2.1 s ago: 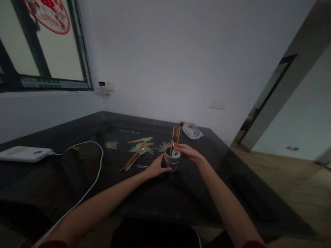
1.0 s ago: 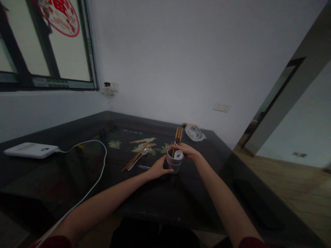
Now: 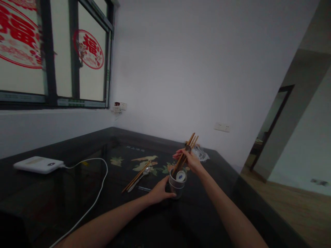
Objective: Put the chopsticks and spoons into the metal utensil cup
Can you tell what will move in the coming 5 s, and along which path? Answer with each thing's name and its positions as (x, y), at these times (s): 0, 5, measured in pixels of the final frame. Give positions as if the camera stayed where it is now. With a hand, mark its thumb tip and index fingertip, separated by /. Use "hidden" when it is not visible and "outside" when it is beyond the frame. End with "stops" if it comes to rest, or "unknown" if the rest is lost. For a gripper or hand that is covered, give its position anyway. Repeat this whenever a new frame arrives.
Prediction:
bunch of wooden chopsticks with a metal spoon: (185, 153) (146, 180)
right hand: (181, 149)/(178, 152) (159, 169)/(155, 168)

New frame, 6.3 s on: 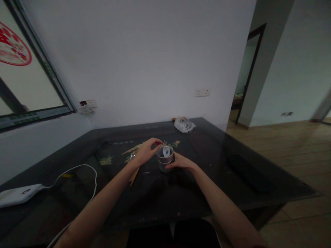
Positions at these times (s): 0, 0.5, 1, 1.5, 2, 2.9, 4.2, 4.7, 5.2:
white ceramic soup spoon: (166, 152) (166, 153) (165, 154) (140, 139) (134, 153) (135, 157) (136, 164) (133, 164) (133, 164)
left hand: (160, 146)/(161, 145) (165, 148)/(166, 147) (166, 150)/(166, 149) (133, 136)/(134, 135) (129, 152)/(129, 151) (130, 158)/(133, 156) (136, 160)/(136, 160) (143, 156)/(146, 155) (160, 170)/(160, 157)

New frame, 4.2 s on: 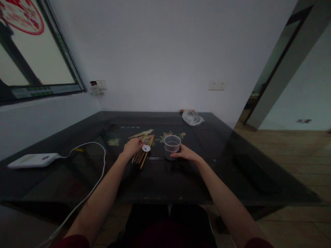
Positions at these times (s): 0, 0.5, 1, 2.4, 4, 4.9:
metal utensil cup: (172, 147) (172, 148) (172, 148) (149, 128) hidden (120, 139)
left hand: (143, 145)/(143, 145) (151, 142)/(153, 141) (166, 157)/(167, 146) (154, 137)/(146, 128) unknown
right hand: (171, 156)/(170, 144) (171, 157)/(170, 144) (172, 159)/(170, 143) (166, 155)/(169, 142) (168, 156)/(167, 155) (168, 156)/(166, 155)

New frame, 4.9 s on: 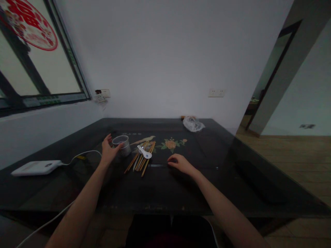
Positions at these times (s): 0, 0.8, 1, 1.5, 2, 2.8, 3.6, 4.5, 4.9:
left hand: (123, 143)/(111, 135) (168, 157)/(165, 165) (175, 166)/(173, 173) (172, 169)/(170, 172) stops
right hand: (169, 163)/(168, 162) (173, 159)/(173, 162) (177, 159)/(179, 167) (176, 161)/(178, 170) (177, 162)/(179, 169) (176, 163)/(178, 170) stops

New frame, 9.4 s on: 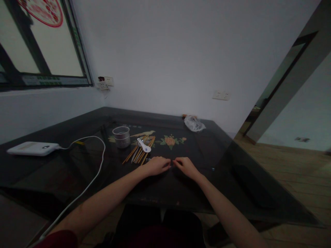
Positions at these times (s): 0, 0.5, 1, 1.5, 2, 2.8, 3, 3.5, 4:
left hand: (170, 167)/(168, 167) (170, 167)/(168, 167) (169, 164)/(167, 165) (148, 143)/(147, 145) (140, 143)/(139, 144) (140, 147)/(139, 144) (141, 148)/(139, 145) (141, 150)/(140, 146) (141, 151)/(140, 147)
right hand: (174, 162)/(175, 167) (174, 161)/(175, 167) (174, 162)/(175, 167) (170, 162)/(170, 166) (149, 148)/(147, 147) (146, 147)/(146, 143) (149, 148)/(150, 143) (148, 151)/(149, 145) (147, 153)/(148, 147)

